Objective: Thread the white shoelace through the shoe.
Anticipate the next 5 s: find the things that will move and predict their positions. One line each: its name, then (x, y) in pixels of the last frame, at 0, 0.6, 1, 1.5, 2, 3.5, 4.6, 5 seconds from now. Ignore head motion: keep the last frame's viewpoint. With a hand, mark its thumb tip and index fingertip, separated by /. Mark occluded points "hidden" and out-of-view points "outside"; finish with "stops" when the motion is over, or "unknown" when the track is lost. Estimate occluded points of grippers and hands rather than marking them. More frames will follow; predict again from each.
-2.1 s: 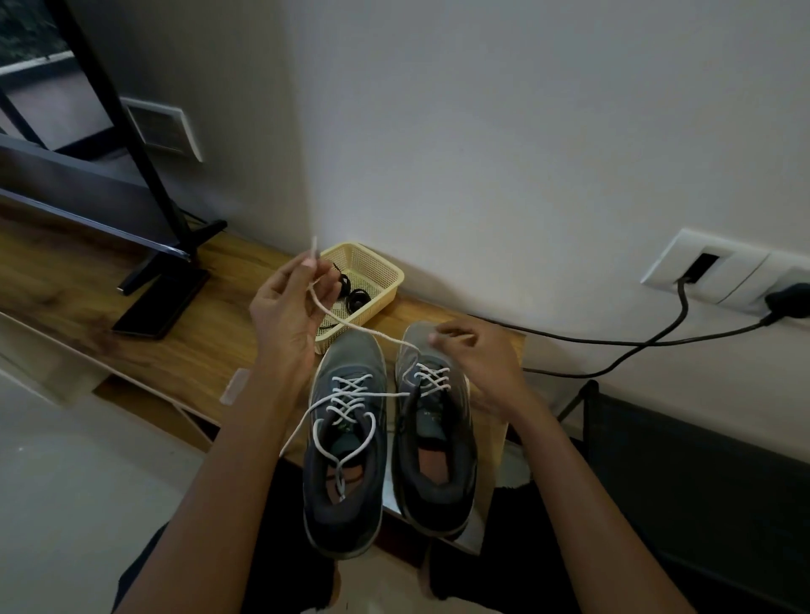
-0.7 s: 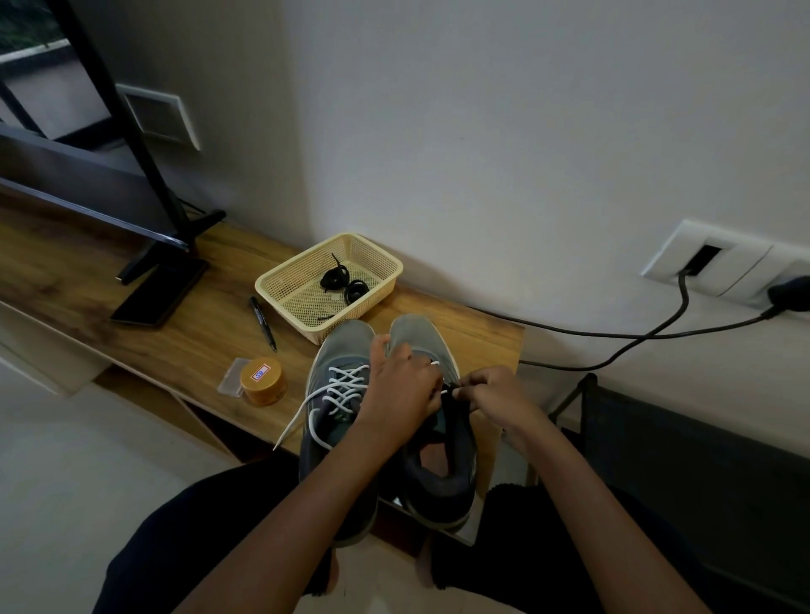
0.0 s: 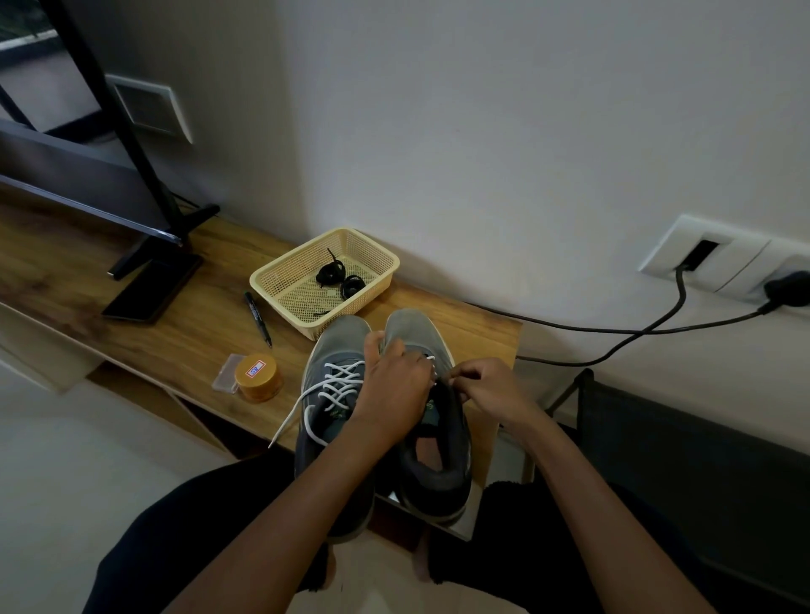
white shoelace: (435, 372) (435, 370) (433, 368) (425, 375) (418, 373) stops
left hand: (430, 368)/(428, 371) (434, 369)/(431, 371) (431, 367)/(429, 368) (418, 388)/(426, 355) (409, 407)/(405, 347) (398, 352)/(402, 355) (385, 366)/(374, 380) (392, 362)/(377, 375)
right hand: (450, 378)/(438, 386) (449, 378)/(439, 380) (441, 375)/(439, 381) (482, 368)/(475, 368) (442, 372)/(441, 369) (441, 376)/(438, 371) (475, 371)/(477, 380) (478, 369)/(471, 360)

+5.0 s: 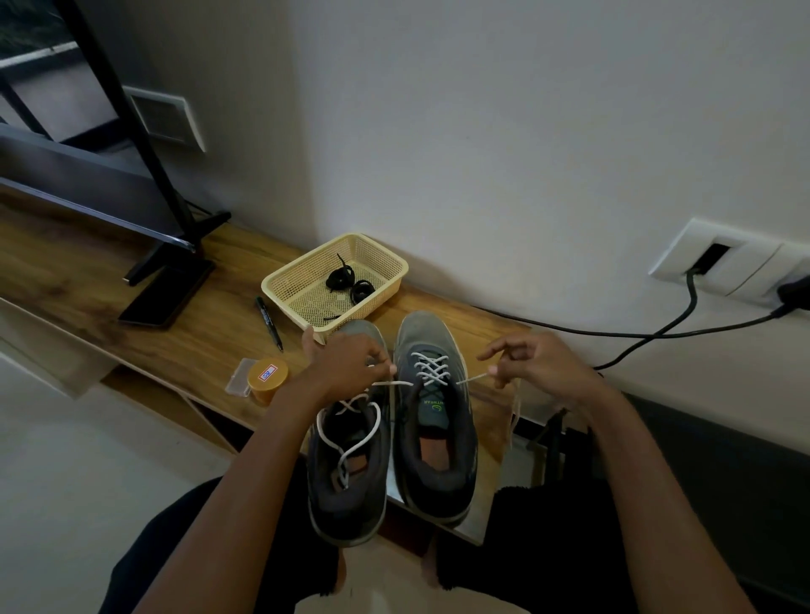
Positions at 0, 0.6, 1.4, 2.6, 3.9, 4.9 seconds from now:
white shoelace: (432, 372) (439, 365) (439, 368) (416, 369) stops
left hand: (403, 366)/(388, 379) (484, 305)/(487, 308) (438, 288)/(434, 301) (394, 390)/(398, 390) (395, 384)/(399, 380) (394, 373)/(393, 375)
right hand: (488, 373)/(481, 364) (485, 282)/(467, 270) (514, 242)/(517, 237) (418, 369)/(414, 373) (413, 377)/(410, 382) (409, 376)/(413, 375)

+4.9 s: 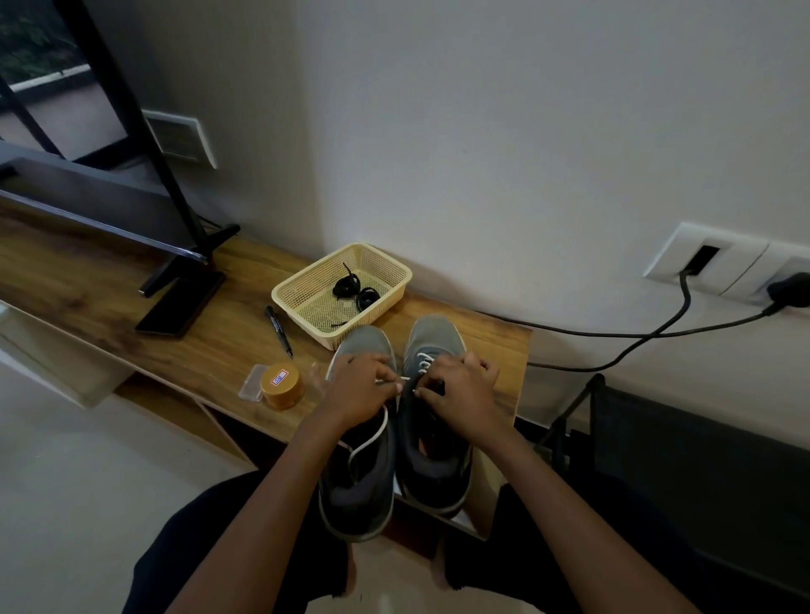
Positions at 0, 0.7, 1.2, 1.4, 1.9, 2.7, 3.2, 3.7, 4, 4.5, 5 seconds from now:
right hand: (415, 378)/(419, 377) (418, 377)/(417, 383) (423, 391)/(431, 365) (434, 400)/(442, 366) (445, 380)/(449, 370) (455, 366)/(473, 393) (441, 386)/(459, 386) (441, 383)/(456, 382) (445, 381)/(461, 380) stops

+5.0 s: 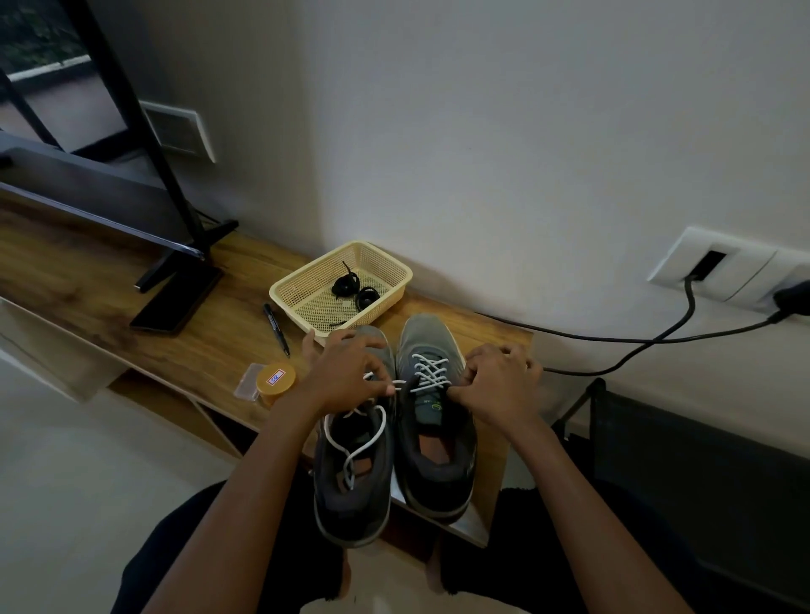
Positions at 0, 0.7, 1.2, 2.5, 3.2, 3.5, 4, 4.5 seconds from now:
white shoelace: (428, 376) (428, 374) (422, 368) (450, 380) (450, 381) (450, 382) (453, 378) (440, 376)
left hand: (396, 387)/(388, 387) (403, 342)/(397, 365) (282, 217)/(300, 227) (444, 395)/(450, 375) (445, 407)/(447, 380) (440, 404)/(449, 364) (446, 385)/(456, 371) (435, 392)/(441, 343)
right hand: (447, 386)/(465, 386) (441, 391)/(459, 389) (438, 393)/(456, 386) (456, 385)/(461, 397) (457, 396)/(455, 398) (460, 397)/(454, 398) (469, 392)/(453, 390) (459, 382)/(455, 388)

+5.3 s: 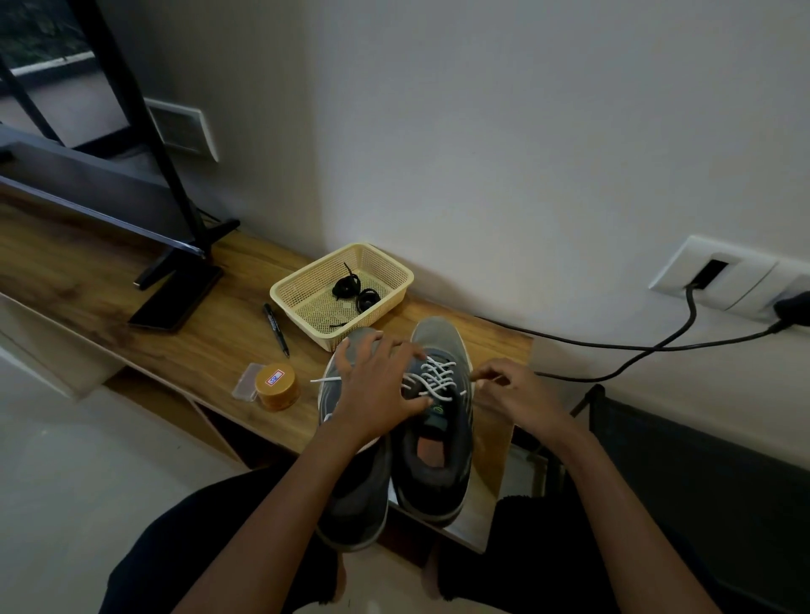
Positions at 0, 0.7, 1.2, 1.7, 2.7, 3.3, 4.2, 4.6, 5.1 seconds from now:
left hand: (431, 394)/(422, 352) (404, 365)/(398, 370) (401, 386)/(391, 385) (411, 385)/(405, 384) (408, 379)/(399, 384) (437, 351)/(435, 352) (437, 368)/(436, 368) (429, 355)/(430, 359) (432, 367)/(433, 366)
right hand: (474, 378)/(466, 378) (472, 385)/(465, 372) (507, 388)/(505, 395) (463, 389)/(458, 385) (529, 402)/(528, 405) (452, 361)/(447, 360) (449, 372)/(442, 373) (453, 360)/(452, 367) (444, 367)/(443, 368)

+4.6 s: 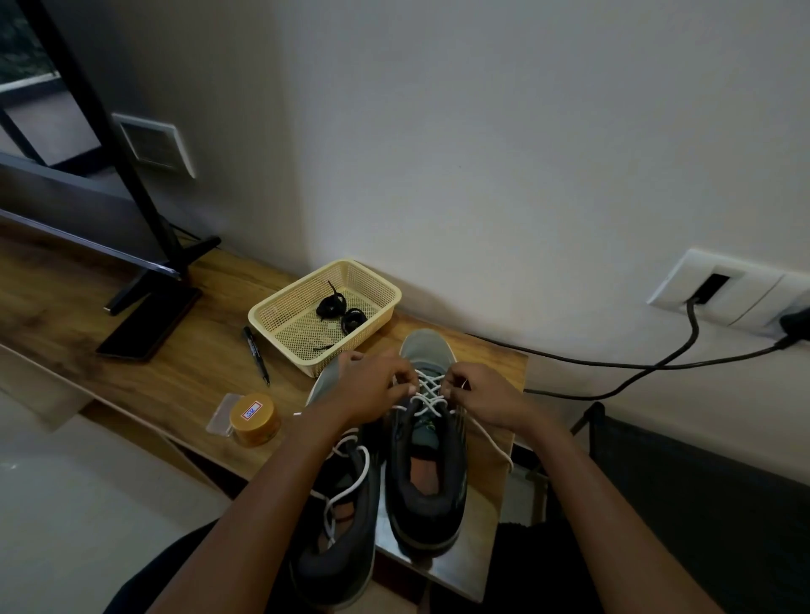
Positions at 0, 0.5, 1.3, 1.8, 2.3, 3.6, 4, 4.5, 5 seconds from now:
white shoelace: (429, 400) (427, 403) (425, 395) (425, 394) (425, 392) (429, 414) (424, 408) (430, 421) (427, 402)
left hand: (418, 381)/(418, 386) (421, 395)/(422, 395) (403, 406)/(388, 407) (391, 399)/(397, 390) (390, 386)/(382, 393) (418, 416)/(429, 393) (401, 418)/(408, 409) (422, 426)/(427, 412) (440, 445)/(429, 446)
right hand: (443, 387)/(442, 394) (433, 395)/(432, 396) (445, 414)/(460, 400) (459, 403)/(455, 404) (476, 404)/(473, 414) (439, 426)/(445, 435) (426, 457)/(428, 452) (458, 421)/(453, 422) (443, 464)/(452, 473)

